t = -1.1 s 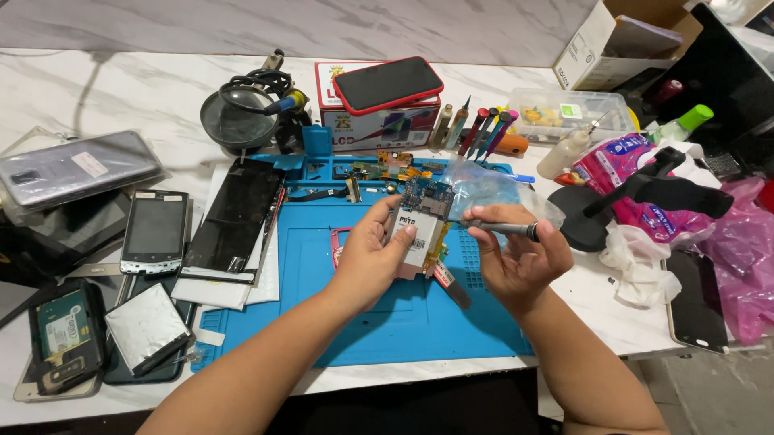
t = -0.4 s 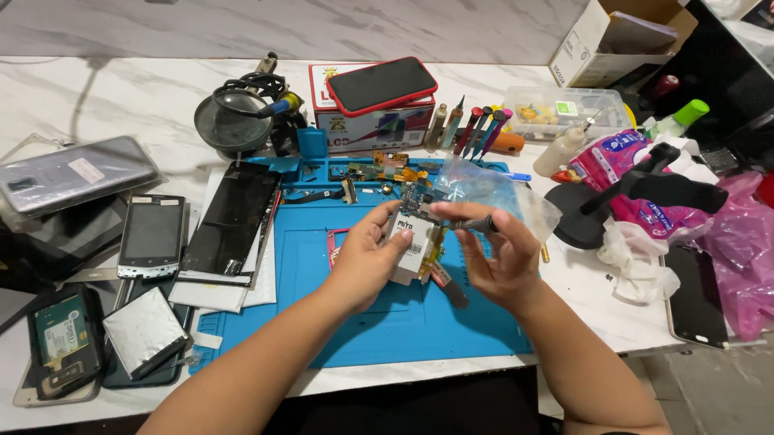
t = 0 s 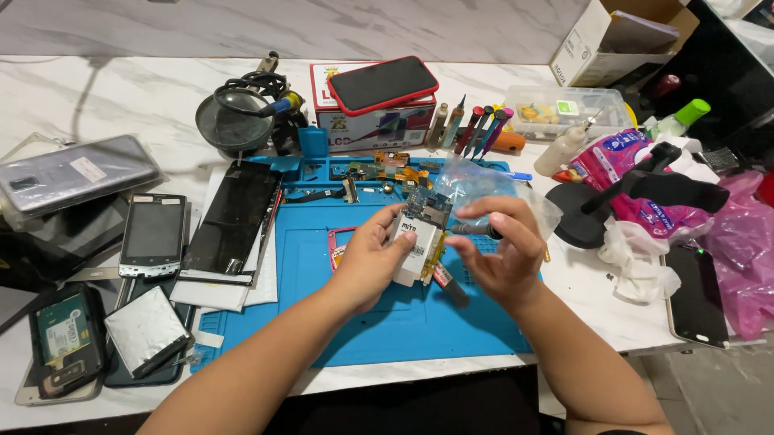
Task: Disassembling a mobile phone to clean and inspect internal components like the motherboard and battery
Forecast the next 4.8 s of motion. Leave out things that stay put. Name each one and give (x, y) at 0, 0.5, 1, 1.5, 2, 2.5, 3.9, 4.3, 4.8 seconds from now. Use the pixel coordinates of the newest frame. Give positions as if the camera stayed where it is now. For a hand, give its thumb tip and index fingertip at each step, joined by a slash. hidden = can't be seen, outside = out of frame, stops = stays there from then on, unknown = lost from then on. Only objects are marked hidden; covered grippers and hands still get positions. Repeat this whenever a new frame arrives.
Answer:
gray precision screwdriver: (474, 230) (478, 209) (475, 206) (473, 200) (478, 198) (479, 205) (491, 215) (475, 225) (490, 223)
blue phone motherboard: (428, 207) (426, 207) (422, 208) (410, 204) (419, 208) (419, 209) (429, 222) (435, 239) (449, 238)
left hand: (415, 235)/(415, 206) (413, 234)/(414, 206) (411, 235)/(412, 210) (404, 231)/(401, 205) (418, 246)/(405, 207) (416, 242)/(406, 207) (416, 240)/(425, 232) (425, 247)/(437, 244) (411, 233)/(425, 230)
right hand: (450, 239)/(492, 214) (472, 219)/(505, 191) (465, 217)/(506, 188) (450, 219)/(509, 179) (472, 210)/(512, 174) (462, 217)/(514, 183) (451, 215)/(467, 173) (435, 232)/(439, 227) (453, 230)/(456, 229)

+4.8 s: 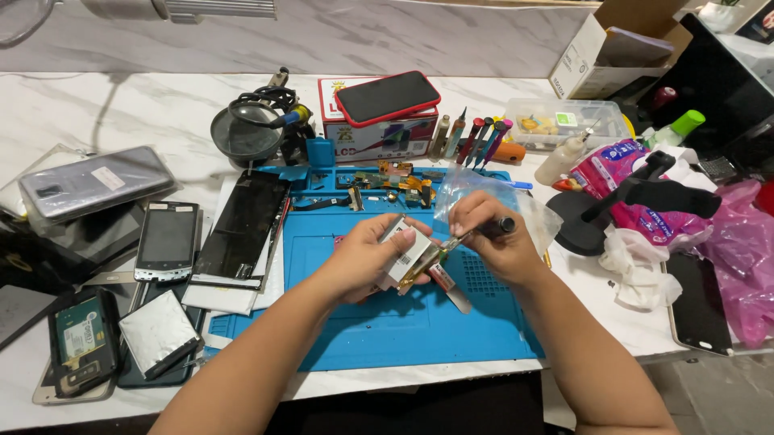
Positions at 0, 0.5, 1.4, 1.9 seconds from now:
gray precision screwdriver: (490, 227) (507, 223) (502, 284) (501, 240)
blue phone motherboard: (451, 242) (450, 216) (450, 250) (465, 218)
metal phone plate with white MITO label: (405, 251) (388, 224) (382, 221) (353, 218)
left hand: (415, 237)/(427, 235) (396, 209)/(407, 201) (383, 194)/(398, 195) (344, 193)/(358, 190)
right hand: (455, 234)/(457, 233) (475, 228)/(466, 217) (449, 257)/(447, 272) (467, 216)/(475, 208)

